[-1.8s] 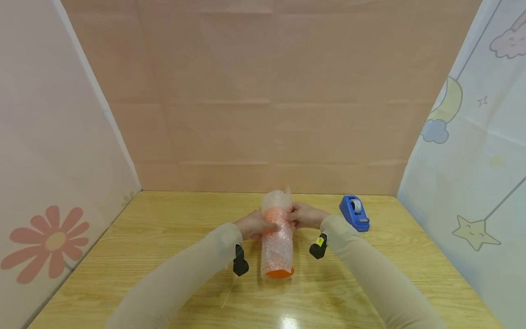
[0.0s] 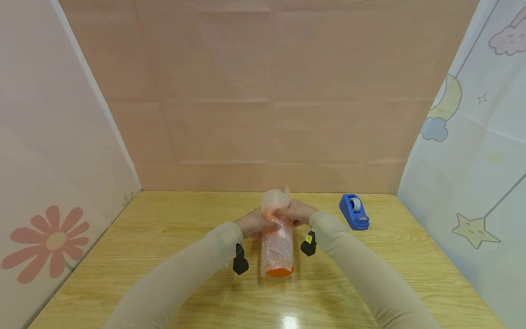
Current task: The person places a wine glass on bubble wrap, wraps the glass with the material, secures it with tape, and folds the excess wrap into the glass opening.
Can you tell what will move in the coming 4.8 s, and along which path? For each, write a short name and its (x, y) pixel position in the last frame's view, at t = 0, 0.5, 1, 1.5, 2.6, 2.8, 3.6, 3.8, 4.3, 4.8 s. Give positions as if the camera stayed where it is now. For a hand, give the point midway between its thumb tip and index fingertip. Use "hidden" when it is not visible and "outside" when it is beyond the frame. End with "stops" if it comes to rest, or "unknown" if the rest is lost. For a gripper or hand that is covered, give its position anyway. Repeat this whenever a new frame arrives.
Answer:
orange wine glass in bubble wrap: (277, 234) (277, 234) (277, 233) (277, 234) (277, 233) (277, 233) (277, 233) (277, 233) (278, 233) (278, 200)
left hand: (281, 225) (281, 224) (280, 225) (282, 226) (281, 225) (280, 226) (280, 226) (279, 227) (282, 227) (278, 196)
right hand: (283, 218) (287, 215) (285, 217) (284, 216) (281, 214) (289, 215) (289, 226) (289, 226) (290, 224) (292, 194)

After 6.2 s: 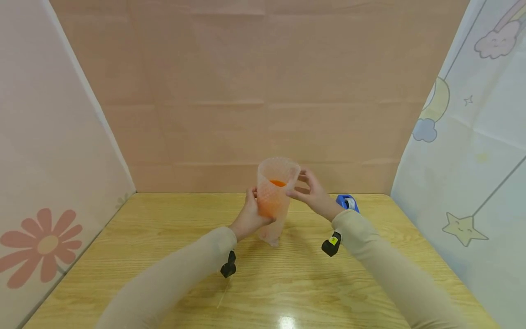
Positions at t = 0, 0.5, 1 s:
right hand: (292, 183) (284, 194) (283, 196)

